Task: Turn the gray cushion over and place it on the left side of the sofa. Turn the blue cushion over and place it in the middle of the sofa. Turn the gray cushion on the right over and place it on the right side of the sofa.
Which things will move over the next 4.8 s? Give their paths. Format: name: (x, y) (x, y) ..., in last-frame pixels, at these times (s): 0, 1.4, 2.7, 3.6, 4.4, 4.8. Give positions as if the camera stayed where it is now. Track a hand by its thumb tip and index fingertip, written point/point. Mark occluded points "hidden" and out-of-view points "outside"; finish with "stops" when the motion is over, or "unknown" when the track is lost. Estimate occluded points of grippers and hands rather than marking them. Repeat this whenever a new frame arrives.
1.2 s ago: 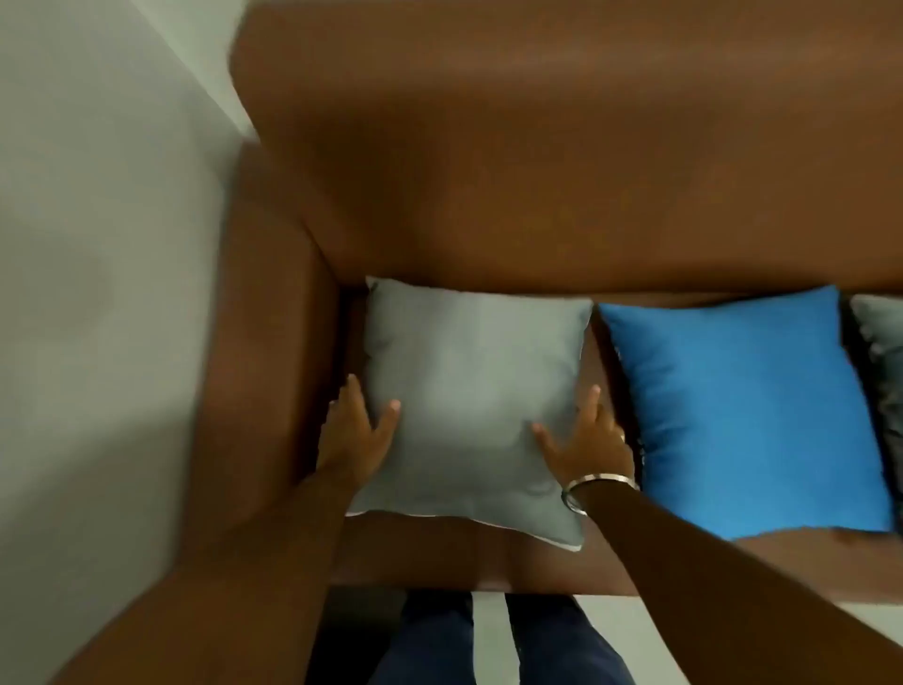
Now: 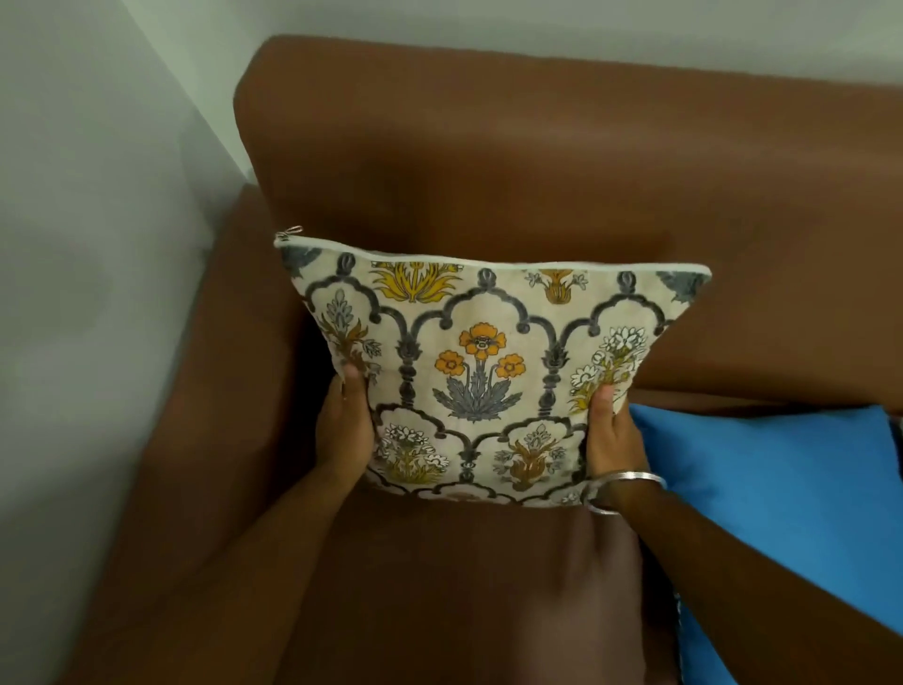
gray-backed floral cushion: (487, 379) (415, 384) stops
blue fan-patterned cushion: (793, 525) (775, 551) (843, 427) outside outside outside
left hand: (344, 361)/(367, 355) (756, 564)/(664, 512) (819, 458)/(753, 388) outside outside outside
right hand: (603, 380)/(602, 366) outside outside outside outside outside

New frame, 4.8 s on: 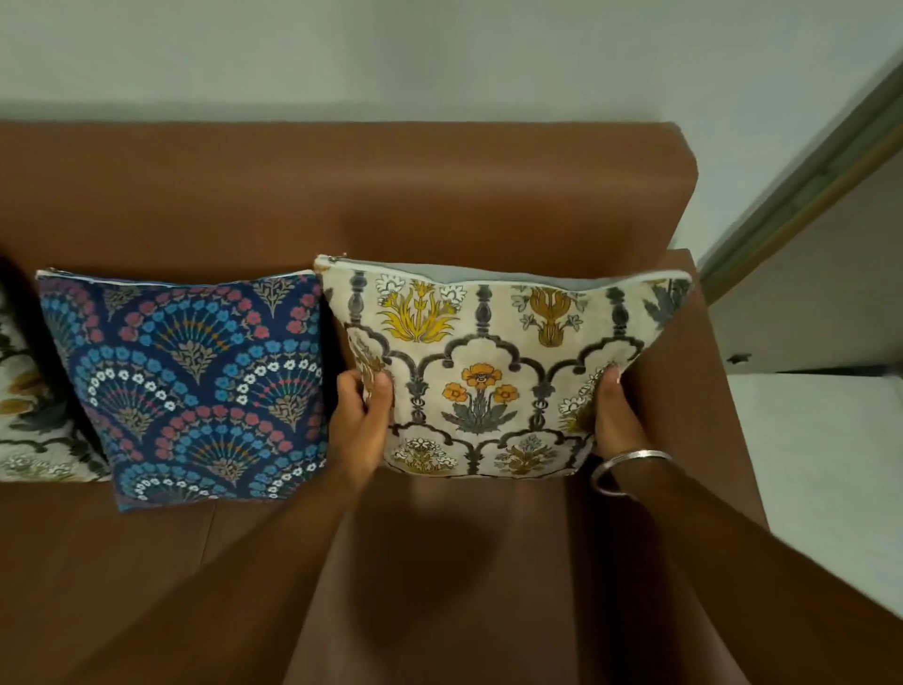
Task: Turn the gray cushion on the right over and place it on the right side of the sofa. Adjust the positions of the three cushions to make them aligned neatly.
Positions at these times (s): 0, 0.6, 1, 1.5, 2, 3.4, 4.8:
gray-backed floral cushion: (31, 410) (31, 410) (31, 410) (31, 410) (31, 410) (31, 410) (77, 338)
blue fan-patterned cushion: (198, 387) (198, 387) (198, 387) (198, 387) (198, 387) (122, 347) outside
gray-backed floral cushion: (491, 373) (469, 393) (469, 387) (480, 368) (480, 350) (249, 363) hidden
left hand: (383, 370)/(379, 378) (444, 430)/(433, 371) (414, 368)/(389, 317) (395, 420)/(393, 400) (401, 406)/(425, 402) (75, 410)/(177, 425) outside
right hand: (606, 354)/(581, 359) (471, 464)/(446, 413) (532, 352)/(559, 280) (541, 338)/(572, 295) (513, 309)/(562, 256) (160, 322)/(207, 269) outside

